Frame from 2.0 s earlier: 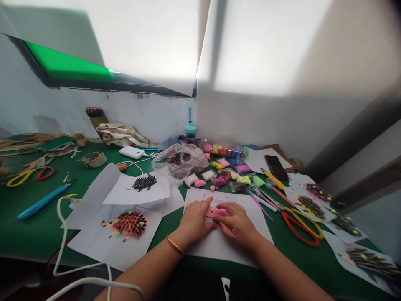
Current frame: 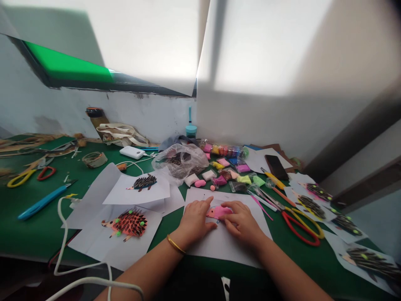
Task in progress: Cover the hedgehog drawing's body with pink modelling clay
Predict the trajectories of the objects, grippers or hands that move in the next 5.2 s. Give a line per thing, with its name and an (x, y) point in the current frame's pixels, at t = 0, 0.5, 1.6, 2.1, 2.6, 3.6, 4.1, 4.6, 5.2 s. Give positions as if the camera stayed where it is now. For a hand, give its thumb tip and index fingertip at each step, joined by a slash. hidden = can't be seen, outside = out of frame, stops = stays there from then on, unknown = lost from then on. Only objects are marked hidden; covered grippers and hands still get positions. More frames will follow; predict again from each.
left hand: (215, 226)/(213, 198) (215, 226)/(213, 199) (215, 227)/(212, 198) (216, 227)/(219, 215) (215, 227)/(217, 205) (217, 227)/(220, 212) (217, 227)/(220, 211) stops
right hand: (227, 220)/(220, 221) (229, 220)/(220, 219) (224, 214)/(216, 209) (226, 211)/(220, 206) (236, 204)/(230, 196) (236, 226)/(225, 222) (234, 227)/(224, 223) (236, 224)/(227, 221) (238, 224)/(229, 224)

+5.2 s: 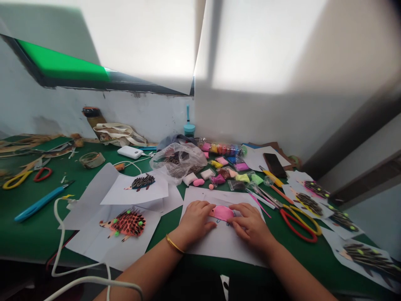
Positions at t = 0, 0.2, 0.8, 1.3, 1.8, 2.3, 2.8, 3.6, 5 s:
right hand: (236, 222)/(227, 222) (237, 221)/(228, 220) (238, 221)/(230, 222) (239, 220)/(232, 222) (239, 219)/(231, 216) (237, 222)/(226, 216) (235, 224)/(225, 218) (239, 218)/(229, 213) (239, 223)/(230, 221)

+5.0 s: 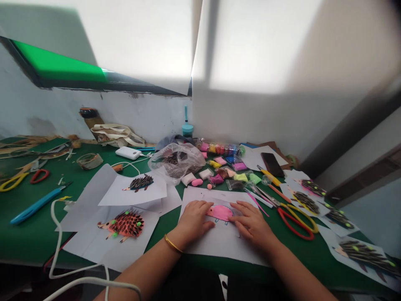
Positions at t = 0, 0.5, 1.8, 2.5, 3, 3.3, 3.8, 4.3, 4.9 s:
small paper with hedgehog drawing: (221, 218) (221, 218) (221, 218) (221, 218) (221, 218) (221, 218) (221, 218) (223, 218) (234, 225)
flattened pink modelling clay: (222, 212) (222, 213) (222, 213) (222, 213) (222, 213) (223, 213) (222, 213) (223, 214) (234, 222)
left hand: (213, 225)/(215, 205) (213, 225)/(215, 205) (214, 225)/(215, 205) (213, 224)/(215, 205) (213, 225)/(215, 205) (213, 225)/(215, 205) (213, 225)/(215, 205) (213, 225)/(216, 205) (212, 218)/(219, 212)
right hand: (237, 222)/(229, 220) (237, 222)/(230, 222) (237, 223)/(229, 222) (239, 219)/(231, 219) (239, 219)/(230, 214) (237, 219)/(229, 208) (236, 220)/(226, 210) (236, 207)/(229, 195) (246, 208)/(237, 197)

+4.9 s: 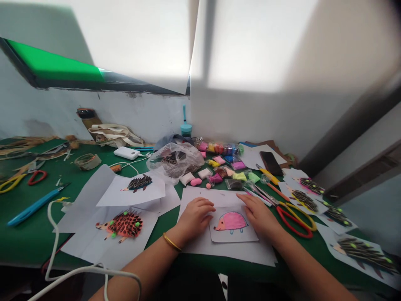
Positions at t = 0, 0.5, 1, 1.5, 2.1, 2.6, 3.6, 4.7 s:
small paper with hedgehog drawing: (232, 224) (231, 224) (231, 224) (231, 224) (230, 226) (232, 226) (224, 223) (225, 222)
thin pink sculpting tool: (257, 201) (257, 201) (257, 201) (257, 201) (257, 201) (257, 201) (257, 201) (244, 215)
left hand: (211, 217)/(218, 212) (213, 220)/(221, 218) (213, 221)/(221, 219) (222, 245)/(228, 235) (217, 238)/(226, 235) (216, 229)/(218, 234) (222, 247)/(224, 245) (231, 251)/(237, 229)
right hand: (245, 207)/(236, 196) (236, 221)/(228, 214) (232, 223)/(225, 218) (233, 223)/(225, 217) (238, 219)/(230, 205) (241, 214)/(232, 204) (241, 215)/(240, 220) (248, 219)/(239, 212)

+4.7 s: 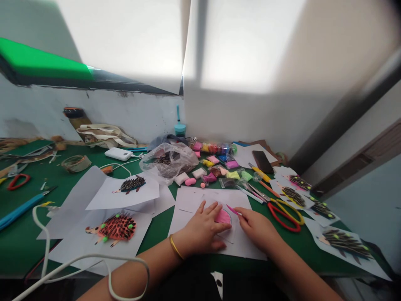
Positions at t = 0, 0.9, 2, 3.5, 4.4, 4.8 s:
thin pink sculpting tool: (237, 213) (232, 220) (234, 224) (239, 214) (251, 206) (249, 208)
right hand: (241, 217)/(233, 210) (235, 223)/(228, 216) (243, 234)/(235, 227) (243, 219)/(237, 215) (253, 206)/(250, 200) (230, 207)/(223, 202)

